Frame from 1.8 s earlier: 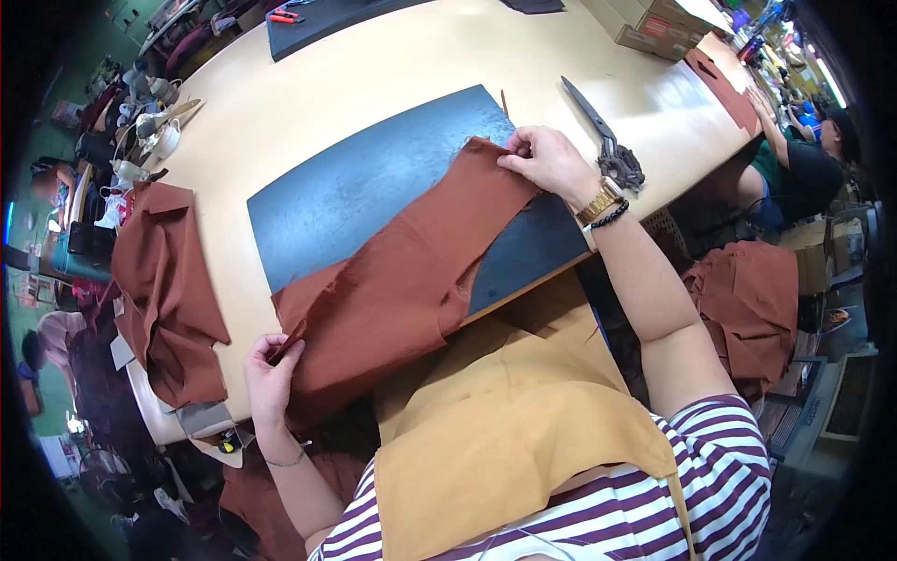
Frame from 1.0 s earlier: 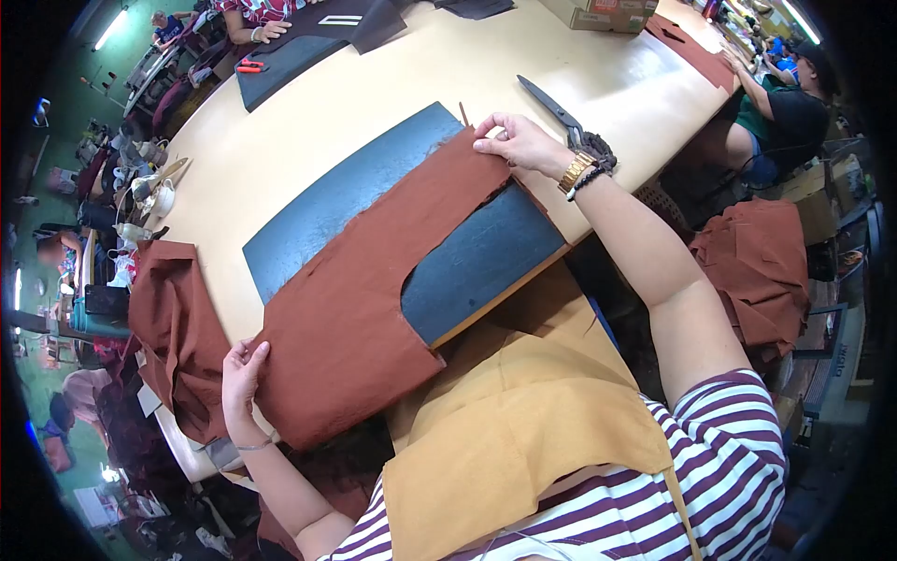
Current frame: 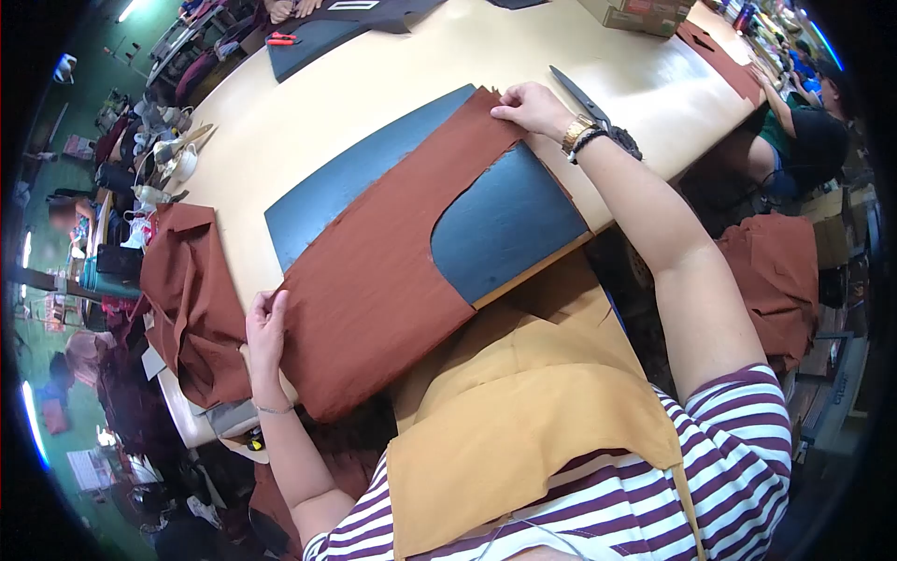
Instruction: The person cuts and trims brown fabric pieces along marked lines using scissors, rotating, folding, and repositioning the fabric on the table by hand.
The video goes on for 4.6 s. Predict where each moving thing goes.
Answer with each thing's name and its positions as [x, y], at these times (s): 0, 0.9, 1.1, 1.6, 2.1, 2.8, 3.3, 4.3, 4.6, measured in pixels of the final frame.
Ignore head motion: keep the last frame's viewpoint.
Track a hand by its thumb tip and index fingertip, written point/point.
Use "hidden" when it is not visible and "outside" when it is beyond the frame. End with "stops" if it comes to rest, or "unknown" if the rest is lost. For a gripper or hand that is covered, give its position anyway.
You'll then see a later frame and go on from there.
brown fabric piece: [381, 269] [380, 272] [382, 272] [380, 271] [304, 198] [310, 238] [370, 240] [375, 236] [398, 219]
left hand: [282, 295]/[284, 300] [303, 293]/[281, 272] [306, 296]/[286, 275] [296, 289]/[286, 289] [201, 234]/[196, 227] [285, 351]/[283, 345] [352, 355]/[347, 357] [245, 302]/[237, 297] [381, 160]/[361, 151]
right hand: [492, 112]/[506, 113] [507, 114]/[506, 116] [510, 110]/[509, 111] [510, 105]/[512, 114] [499, 63]/[496, 63] [478, 133]/[482, 124] [515, 102]/[519, 96] [504, 97]/[510, 91] [513, 114]/[531, 125]

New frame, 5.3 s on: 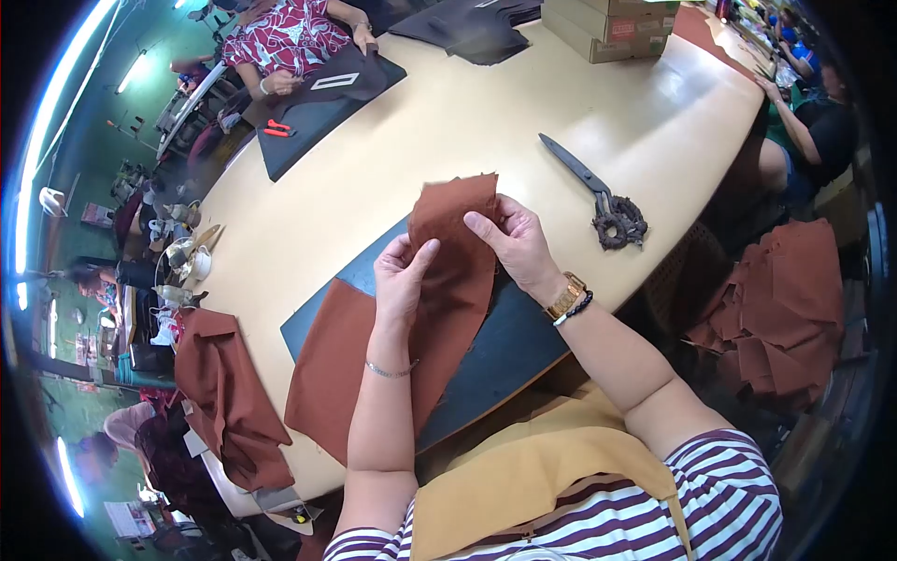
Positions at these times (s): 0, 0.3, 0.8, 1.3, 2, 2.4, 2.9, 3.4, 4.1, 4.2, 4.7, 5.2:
brown fabric piece: [428, 311] [430, 312] [428, 319] [429, 324] [421, 334] [419, 330] [412, 324] [390, 332] [378, 334] [392, 348] [394, 374] [437, 343]
left hand: [433, 246]/[426, 227] [425, 244]/[419, 229] [426, 244]/[431, 229] [421, 241]/[433, 231] [435, 274]/[413, 242] [424, 292]/[410, 269] [325, 339]/[303, 324] [306, 362]/[299, 354] [358, 307]/[352, 287] [407, 322]/[407, 291] [475, 364]/[454, 315] [490, 244]/[496, 244]
right hand: [472, 217]/[464, 203] [464, 230]/[459, 220] [464, 233]/[455, 217] [465, 229]/[457, 214] [509, 171]/[513, 167] [533, 156]/[537, 154] [511, 149]/[517, 145] [518, 166]/[523, 161] [505, 255]/[504, 237] [510, 253]/[508, 235] [508, 229]/[500, 213] [500, 211]/[490, 187]

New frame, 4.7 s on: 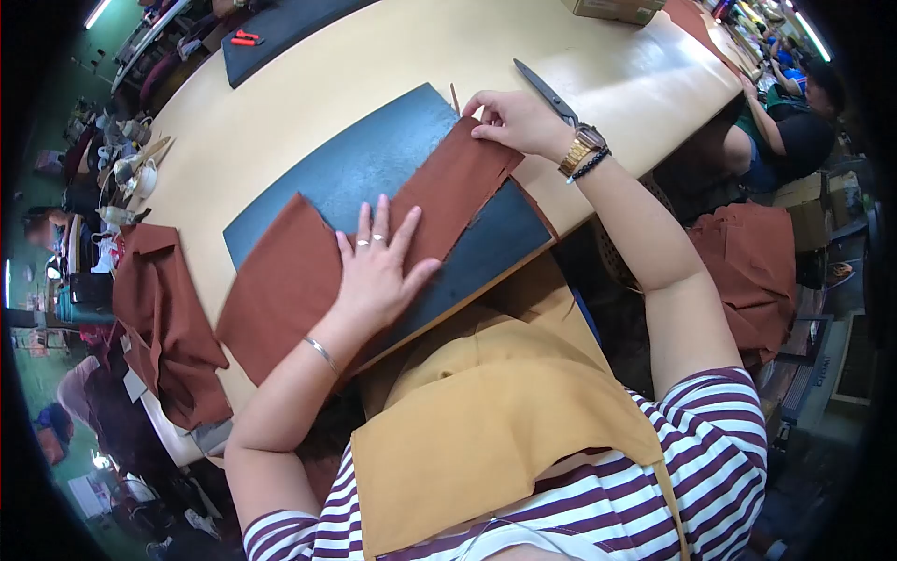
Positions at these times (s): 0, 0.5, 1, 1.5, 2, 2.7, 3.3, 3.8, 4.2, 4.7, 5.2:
brown fabric piece: [343, 273] [394, 234] [396, 227] [351, 244] [343, 281] [381, 271] [395, 266] [405, 256] [397, 258] [389, 258] [389, 248]
left hand: [431, 264]/[412, 211] [459, 138]/[463, 142] [449, 119]/[447, 120] [385, 108]/[366, 85] [324, 274]/[285, 230] [387, 185]/[368, 150] [379, 193]/[339, 164] [391, 192]/[357, 157] [392, 195]/[348, 153] [346, 160]/[340, 137] [345, 162]/[327, 126]
right hand: [477, 131]/[470, 114] [477, 99]/[469, 78] [469, 101]/[468, 80] [382, 276]/[377, 215] [384, 258]/[384, 210] [416, 286]/[413, 247] [581, 143]/[586, 123] [384, 132]/[384, 115] [369, 132]/[364, 122] [349, 113]/[353, 94] [349, 112]/[355, 87]

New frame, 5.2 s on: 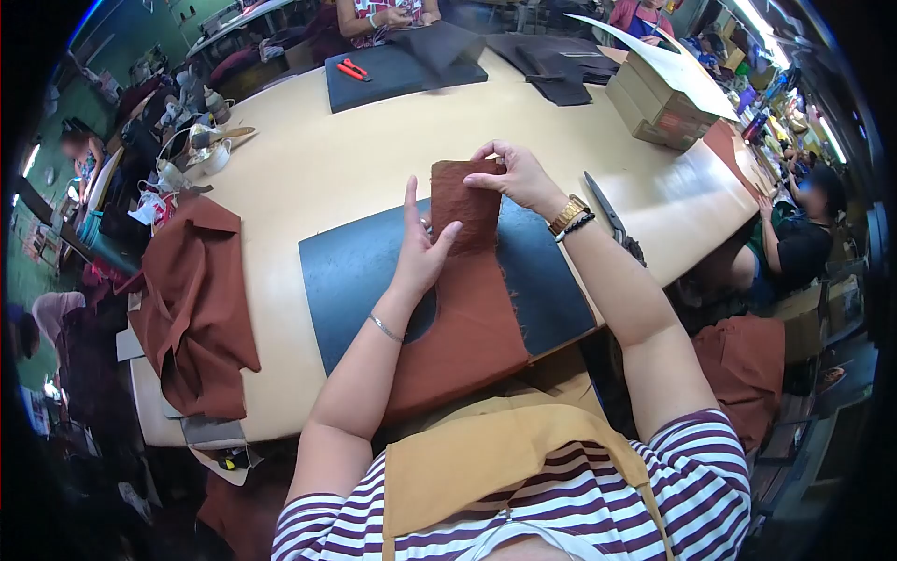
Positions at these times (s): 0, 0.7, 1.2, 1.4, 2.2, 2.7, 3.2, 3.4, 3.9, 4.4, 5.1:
brown fabric piece: [469, 306] [452, 317] [455, 315] [459, 312] [459, 317] hidden hidden hidden hidden hidden [458, 322]
large dark tailor's scissors: [617, 227] [617, 231] [598, 266] [556, 325] [515, 313] [512, 311] [511, 308] [506, 301] [507, 298] [503, 287] [496, 268]
left hand: [455, 223]/[447, 187] [432, 233]/[422, 207] [433, 235]/[420, 208] [444, 247]/[426, 215] [469, 276]/[439, 227] unknown
right hand: [467, 182]/[473, 162] [627, 253]/[634, 241] [603, 281]/[599, 290] [574, 345]/[568, 360] [526, 337]/[523, 347] [519, 334]/[519, 345] [516, 334]/[517, 342] [513, 324]/[513, 332] [513, 317]/[512, 326] [512, 298]/[511, 315] [505, 278]/[505, 295]

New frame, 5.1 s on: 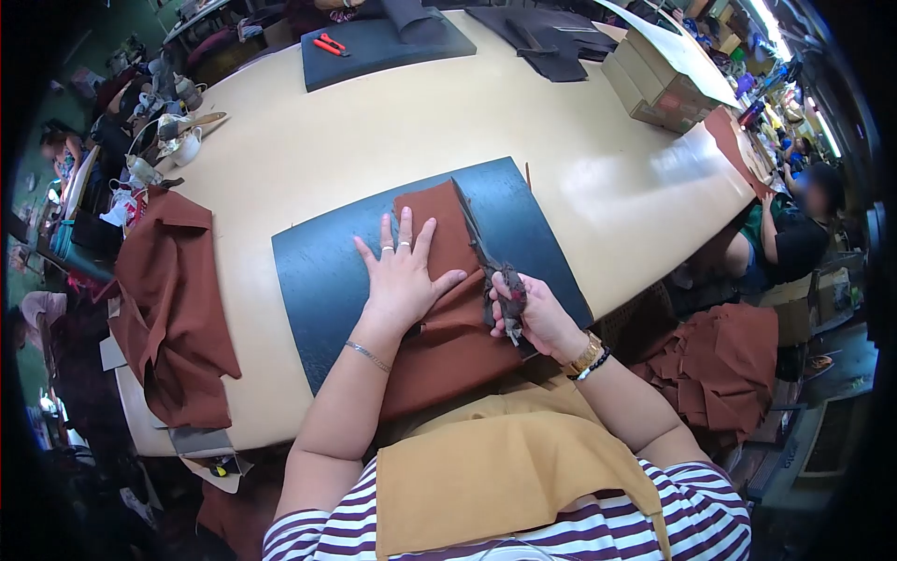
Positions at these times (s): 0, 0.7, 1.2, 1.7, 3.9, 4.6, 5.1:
brown fabric piece: [446, 320] [445, 317] [439, 298] [462, 308] hidden [236, 261] [236, 261]
large dark tailor's scissors: [488, 266] [489, 257] [598, 194] [595, 207] [598, 214] stops
left hand: [459, 274]/[426, 220] [461, 275]/[427, 220] [455, 241]/[422, 190] [475, 351]/[427, 284] unknown
right hand: [498, 276]/[497, 293] [496, 262]/[494, 282] [595, 223]/[598, 215] [609, 230]/[612, 212] unknown

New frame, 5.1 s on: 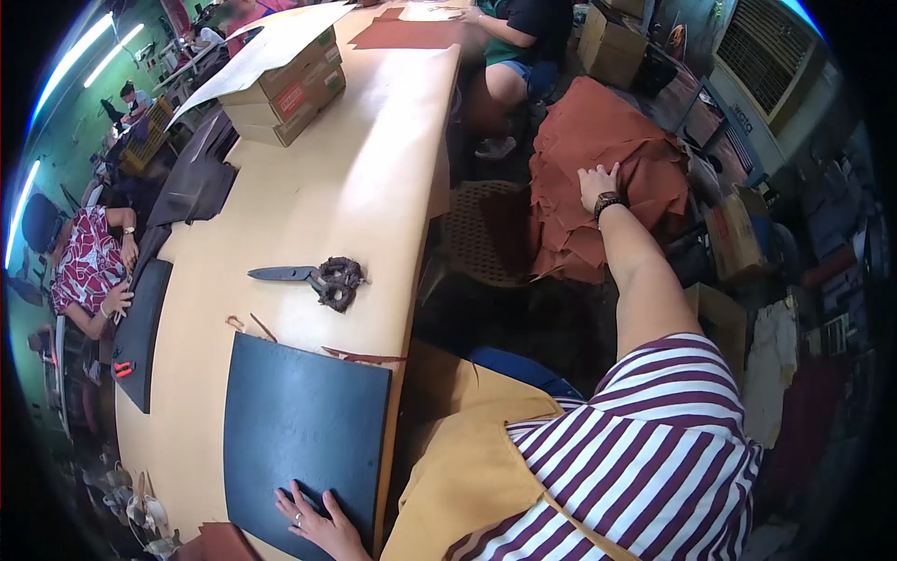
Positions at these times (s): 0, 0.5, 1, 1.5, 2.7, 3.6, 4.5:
brown fabric piece: [610, 140] [608, 133] [601, 133] [151, 455] [193, 512] outside [228, 504]
right hand: [585, 189]/[585, 181] [581, 168]/[594, 169] [594, 120]/[604, 115] [278, 388]/[270, 384] [357, 417]/[344, 418] [133, 142]/[130, 144] [296, 360]/[302, 347]

